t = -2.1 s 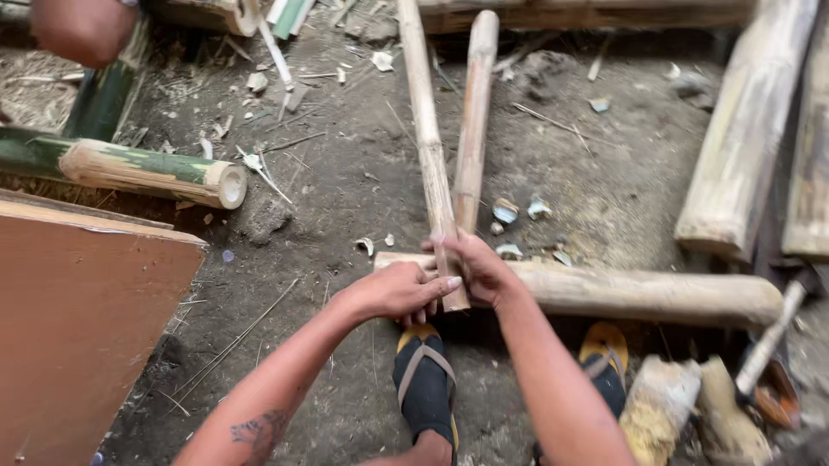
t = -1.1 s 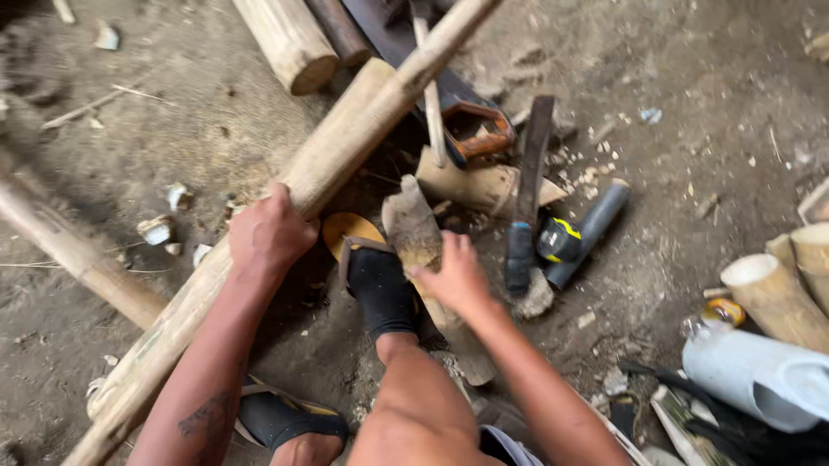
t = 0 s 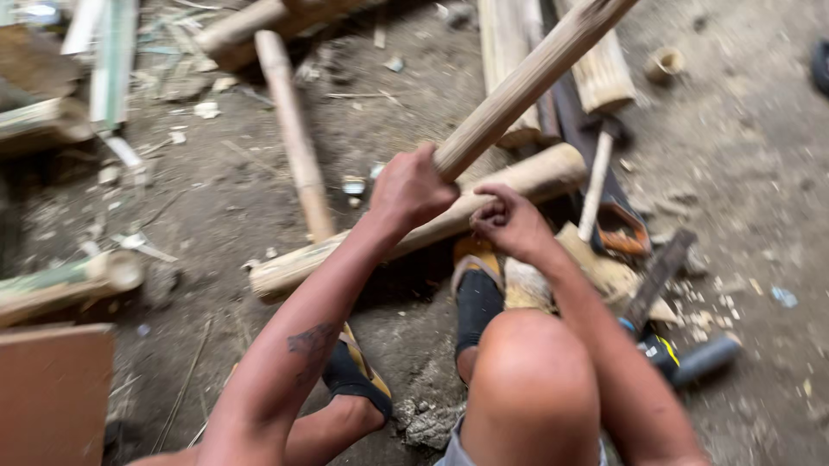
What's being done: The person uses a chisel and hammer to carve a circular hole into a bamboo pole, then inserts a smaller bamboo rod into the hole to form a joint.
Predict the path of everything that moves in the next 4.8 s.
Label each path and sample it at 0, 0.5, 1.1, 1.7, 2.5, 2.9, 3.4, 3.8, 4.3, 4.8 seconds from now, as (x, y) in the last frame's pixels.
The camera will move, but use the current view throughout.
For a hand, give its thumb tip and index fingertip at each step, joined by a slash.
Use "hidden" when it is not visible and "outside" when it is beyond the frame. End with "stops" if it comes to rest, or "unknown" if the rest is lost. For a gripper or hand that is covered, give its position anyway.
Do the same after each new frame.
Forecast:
long thin bamboo pole: (479, 129) (254, 175) (322, 120) (359, 132) (346, 105) (341, 119) (336, 128) (341, 129) (359, 126) (404, 174)
left hand: (451, 187)/(439, 160) (289, 87)/(256, 51) (311, 137)/(280, 127) (365, 193)/(342, 165) (303, 154)/(289, 121) (300, 165)/(283, 131) (297, 168)/(281, 147) (299, 175)/(281, 146) (302, 174)/(280, 143) (372, 171)/(362, 151)
right hand: (479, 224)/(477, 198) (387, 253)/(371, 238) (377, 279)/(374, 247) (374, 263)/(363, 228) (359, 256)/(358, 234) (350, 251)/(352, 224) (351, 248)/(354, 224) (351, 250)/(353, 228) (363, 245)/(366, 235) (366, 251)/(363, 225)

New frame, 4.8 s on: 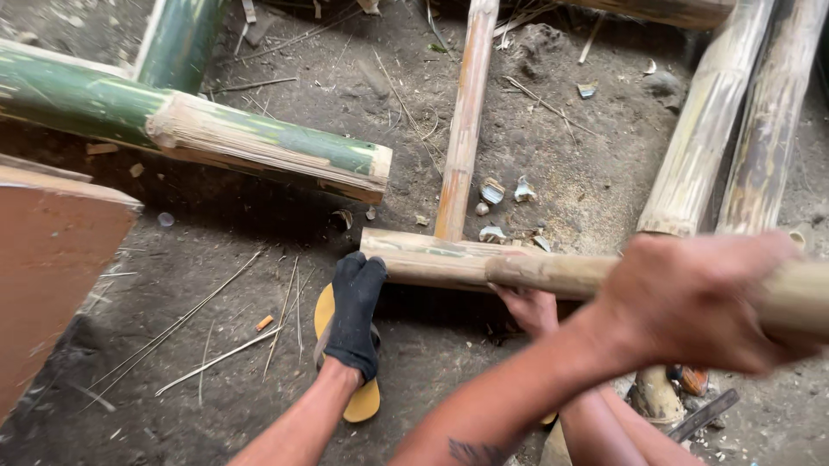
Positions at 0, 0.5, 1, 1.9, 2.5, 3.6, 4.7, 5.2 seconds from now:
long thin bamboo pole: (674, 285) (623, 290) (692, 230) (707, 269) (724, 273) (697, 233) (694, 202) (699, 218)
short yellow pencil: hidden hidden hidden (525, 287) (484, 225) hidden hidden (512, 280)
left hand: (820, 341)/(765, 289) (771, 325)/(725, 322) (756, 306)/(747, 238) (730, 309)/(731, 263) (752, 320)/(750, 258) (727, 281)/(732, 213) (739, 239)/(723, 196) (733, 257)/(720, 219)
right hand: (489, 287)/(501, 261) (485, 283)/(499, 251) (480, 279)/(491, 255) (532, 289)/(520, 267) (488, 221)/(486, 219) (466, 251)/(467, 244) (497, 262)/(488, 249) (516, 283)/(508, 280)

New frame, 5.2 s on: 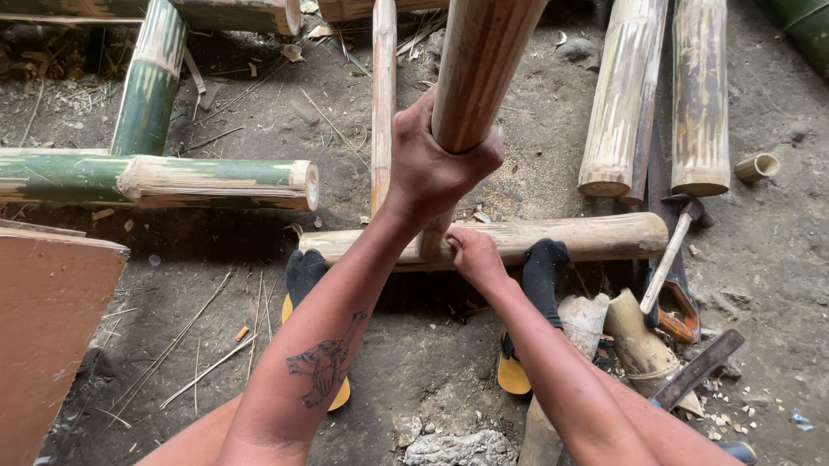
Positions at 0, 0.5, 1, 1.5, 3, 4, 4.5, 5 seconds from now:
long thin bamboo pole: (464, 119) (480, 169) (485, 176) (483, 178) (470, 195) (422, 183) (553, 173) (734, 262)
short yellow pencil: (452, 242) hidden hidden hidden hidden hidden hidden (661, 372)
left hand: (498, 141)/(483, 116) (498, 193)/(491, 156) (506, 202)/(494, 172) (501, 205)/(493, 172) (488, 233)/(477, 226) (489, 226)/(481, 214) (576, 208)/(556, 195) (776, 320)/(747, 303)
right hand: (456, 244)/(448, 243) (444, 262)/(435, 257) (386, 271)/(386, 251) (406, 281)/(404, 278) (427, 267)/(423, 280) (428, 261)/(428, 266) (593, 239)/(591, 245) (676, 387)/(673, 376)

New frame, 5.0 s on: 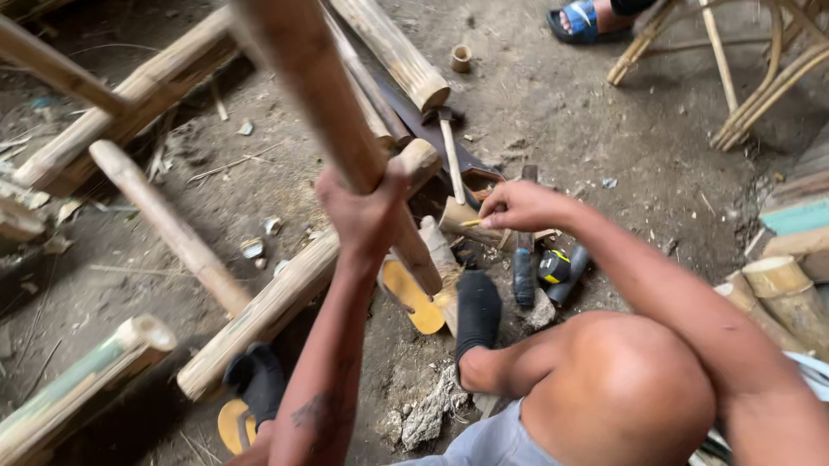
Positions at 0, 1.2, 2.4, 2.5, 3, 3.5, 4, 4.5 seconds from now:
long thin bamboo pole: (350, 149) (373, 139) (379, 141) (374, 143) (376, 144) (381, 148) (393, 151) (392, 150)
short yellow pencil: (473, 223) hidden hidden hidden hidden hidden (503, 271) (503, 271)
hand saw with orange handle: (434, 136) (434, 136) (453, 128) (462, 115) (442, 68) stops
machete with blue handle: (525, 239) (525, 239) (525, 239) (525, 239) (525, 239) (514, 241) (490, 286) (512, 276)
left hand: (401, 162)/(388, 163) (388, 131)/(369, 117) (403, 135)/(387, 127) (398, 136)/(382, 128) (401, 136)/(383, 125) (409, 144)/(393, 131) (426, 143)/(411, 136) (426, 143)/(408, 136)
right hand: (485, 225)/(483, 219) (455, 205)/(456, 210) (461, 214)/(465, 210) (476, 198)/(477, 198) (421, 138)/(425, 135) (495, 290)/(521, 275) (499, 340)/(514, 329) (511, 332)/(531, 320)

